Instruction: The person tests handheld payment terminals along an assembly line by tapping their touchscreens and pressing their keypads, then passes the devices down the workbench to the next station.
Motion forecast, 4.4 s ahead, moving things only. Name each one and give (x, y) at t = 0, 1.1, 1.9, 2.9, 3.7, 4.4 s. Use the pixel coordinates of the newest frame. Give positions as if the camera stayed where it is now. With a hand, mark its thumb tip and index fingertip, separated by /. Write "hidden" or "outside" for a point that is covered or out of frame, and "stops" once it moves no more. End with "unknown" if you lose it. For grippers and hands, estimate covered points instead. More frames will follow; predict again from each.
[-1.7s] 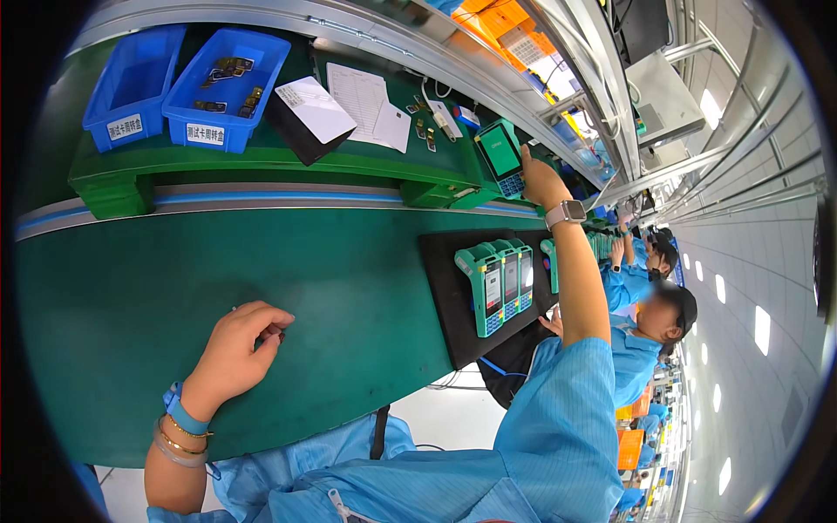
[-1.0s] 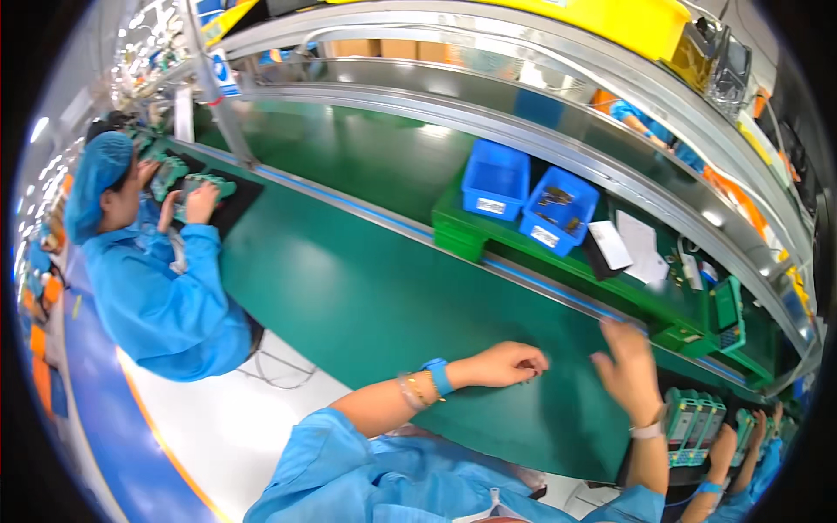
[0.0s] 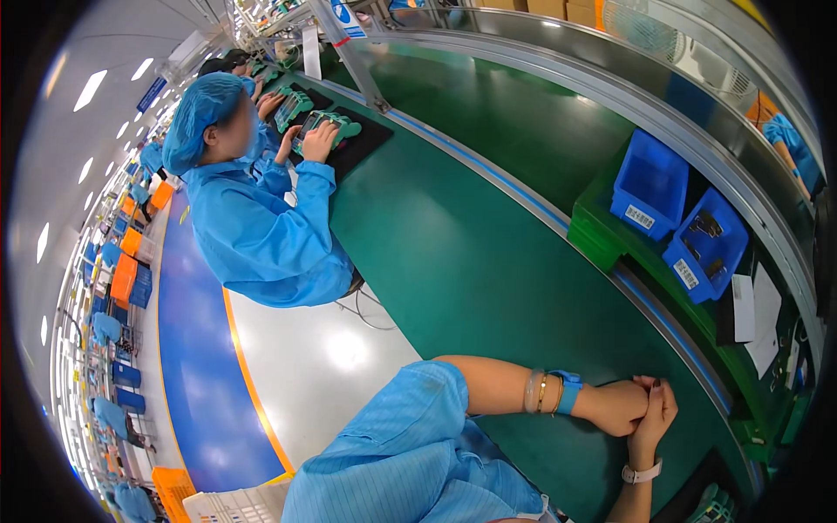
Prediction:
right hand: (657, 384)/(641, 384) (658, 378)/(642, 382) (657, 377)/(642, 383) (634, 359)/(632, 347) (631, 356)/(627, 346) (629, 360)/(625, 349)

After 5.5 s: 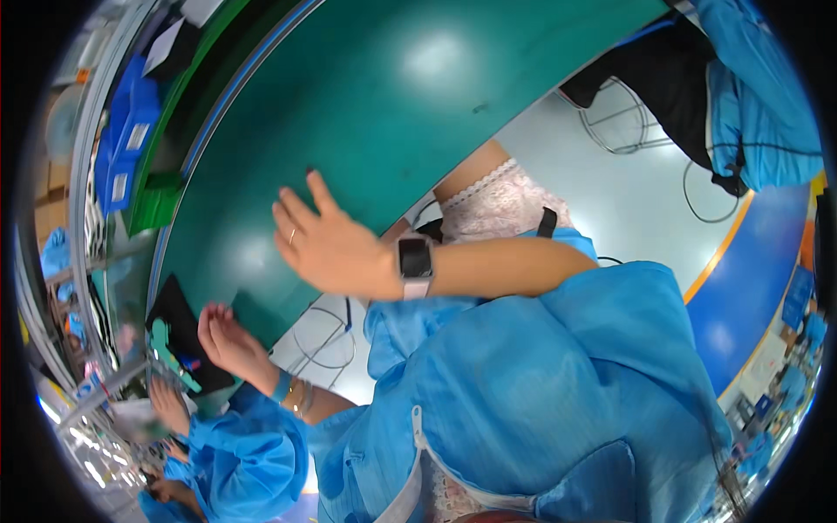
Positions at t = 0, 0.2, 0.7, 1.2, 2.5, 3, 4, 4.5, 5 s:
black foam mat: (186, 336) (180, 335) (184, 339) (195, 318) (364, 157) stops
green payment terminal: (170, 357) (171, 360) (169, 368) (169, 352) (368, 66) (365, 50) (362, 90) stops
left hand: (209, 326)/(204, 314) (206, 360)/(199, 367) (212, 366)/(201, 378) (222, 351)/(218, 360) (306, 234)/(237, 226) (287, 241)/(250, 227) (298, 246)/(256, 226) stops
right hand: (298, 257)/(283, 226) (295, 265)/(280, 234) (303, 269)/(288, 236) (307, 280)/(292, 246) (437, 107)/(433, 20) (417, 82)/outside (422, 118)/(419, 43) (375, 210)/(352, 167) (363, 212)/(347, 175)

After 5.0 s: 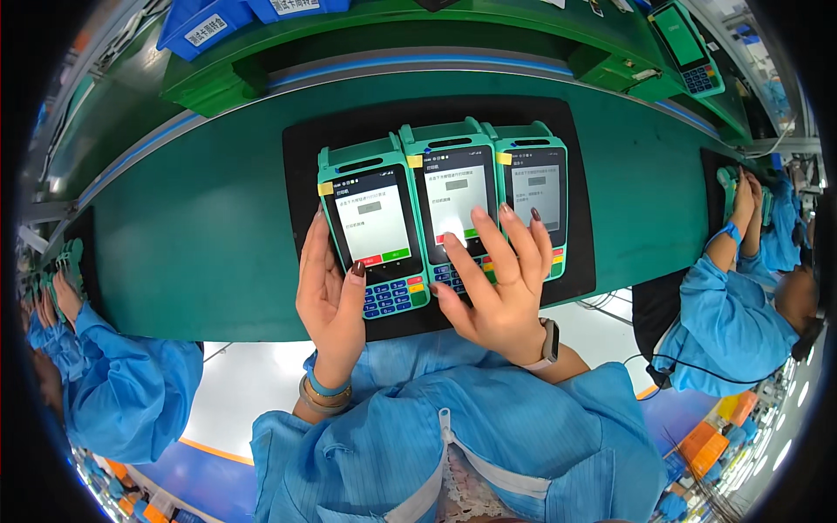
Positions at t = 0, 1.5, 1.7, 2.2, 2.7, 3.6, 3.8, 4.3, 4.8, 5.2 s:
left hand: (352, 267)/(323, 215) (386, 289)/(319, 222) (381, 286)/(315, 221) (386, 282)/(318, 217) (384, 280)/(318, 216) (372, 274)/(307, 214) (373, 275)/(310, 212) (371, 278)/(309, 218) (366, 275)/(311, 213) (369, 276)/(303, 217)
right hand: (447, 283)/(458, 247) (510, 280)/(527, 236) (519, 274)/(566, 230) (516, 269)/(554, 228) (514, 258)/(551, 214) (527, 257)/(556, 225) (527, 255)/(556, 223) (526, 260)/(553, 228) (533, 259)/(551, 233) (532, 262)/(560, 232)

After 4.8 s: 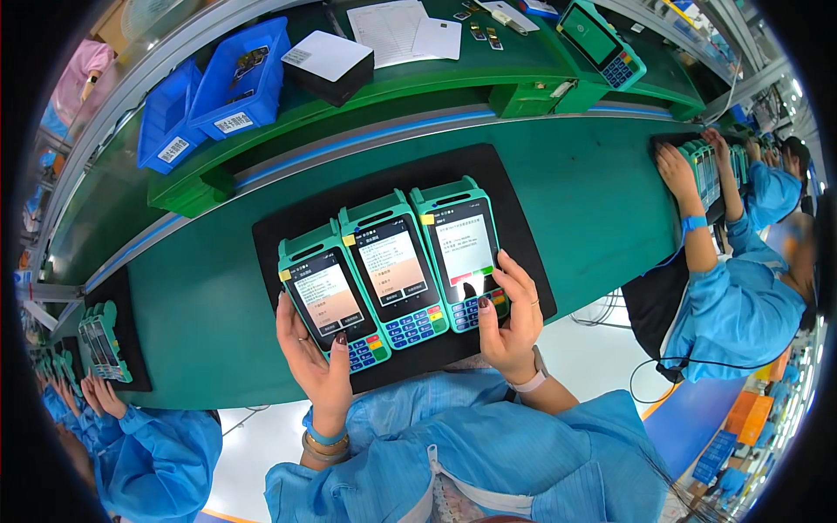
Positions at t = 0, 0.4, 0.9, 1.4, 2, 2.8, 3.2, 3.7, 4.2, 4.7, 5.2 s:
black foam mat: (405, 264) (405, 264) (405, 264) (405, 264) (405, 264) (405, 264) (405, 264) (405, 264) (396, 268) (457, 251) (612, 193)
green payment terminal: (331, 298) (331, 298) (331, 298) (331, 298) (331, 298) (331, 298) (331, 298) (331, 298) (325, 306) (375, 276) (608, 190)
green payment terminal: (395, 271) (395, 271) (395, 271) (395, 271) (395, 271) (395, 271) (395, 271) (395, 271) (389, 275) (446, 248) (643, 183)
green payment terminal: (463, 255) (463, 255) (463, 255) (463, 255) (463, 255) (463, 255) (463, 255) (463, 255) (457, 257) (515, 237) (673, 187)
left hand: (339, 339)/(285, 294) (342, 340)/(280, 297) (363, 340)/(296, 294) (369, 338)/(296, 294) (349, 338)/(282, 295) (350, 351)/(325, 336) (376, 343)/(356, 335) (357, 358)/(328, 341) (263, 343)/(243, 321) (340, 328)/(337, 288) (546, 238)/(567, 209)
right hand: (486, 300)/(497, 273) (486, 303)/(504, 269) (491, 299)/(503, 269) (449, 339)/(442, 312) (497, 322)/(499, 294) (425, 314)/(422, 270) (442, 319)/(453, 278) (421, 307)/(426, 260) (489, 279)/(497, 250) (496, 355)/(504, 322) (506, 366)/(521, 343)

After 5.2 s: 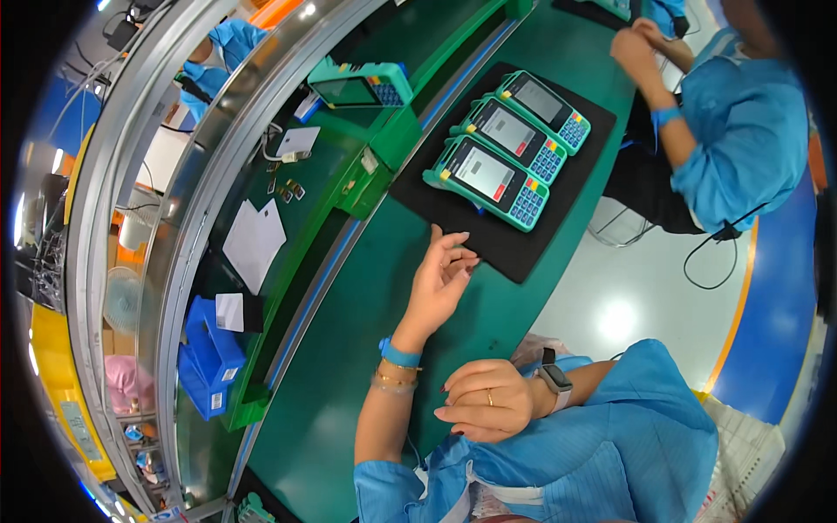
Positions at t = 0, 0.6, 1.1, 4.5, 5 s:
black foam mat: (504, 170) (566, 82) stops
green payment terminal: (489, 182) (235, 450) (235, 450) hidden hidden
green payment terminal: (514, 140) (225, 451) (225, 451) hidden hidden
green payment terminal: (544, 110) (217, 455) (217, 455) hidden hidden
left hand: (468, 275)/(467, 235) outside outside unknown
right hand: (450, 426)/(441, 411) (430, 412)/(415, 410) (428, 389)/(416, 389) unknown

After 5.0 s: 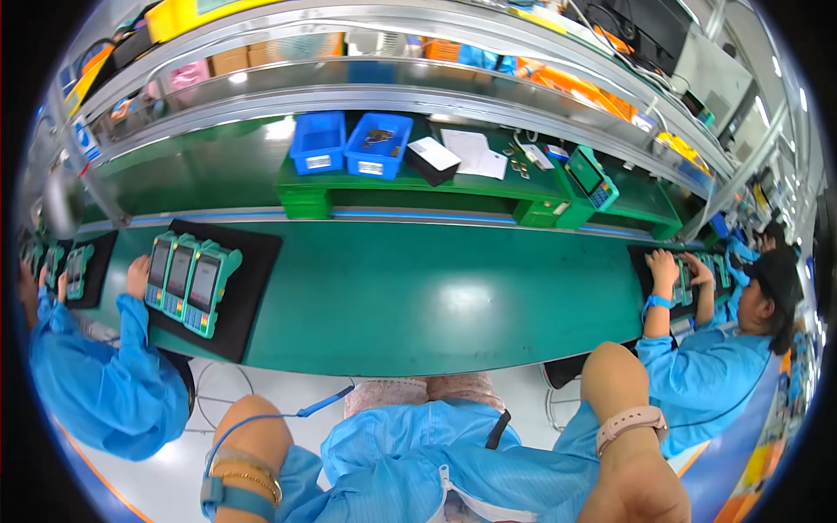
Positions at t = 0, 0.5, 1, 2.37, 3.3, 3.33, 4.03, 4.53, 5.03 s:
black foam mat: (212, 288) (212, 288) (229, 299) (441, 307) stops
green payment terminal: (161, 271) (161, 271) (173, 282) (407, 301) stops
green payment terminal: (180, 277) (180, 277) (199, 291) (454, 294) stops
green payment terminal: (207, 288) (207, 288) (233, 312) (499, 295) stops
right hand: outside (409, 361)/(396, 355) (379, 332)/(361, 310) (505, 329)/(520, 297) (450, 348)/(458, 321) (453, 347)/(461, 321) (501, 330)/(524, 297) (475, 358)/(474, 341) (508, 353)/(510, 335)

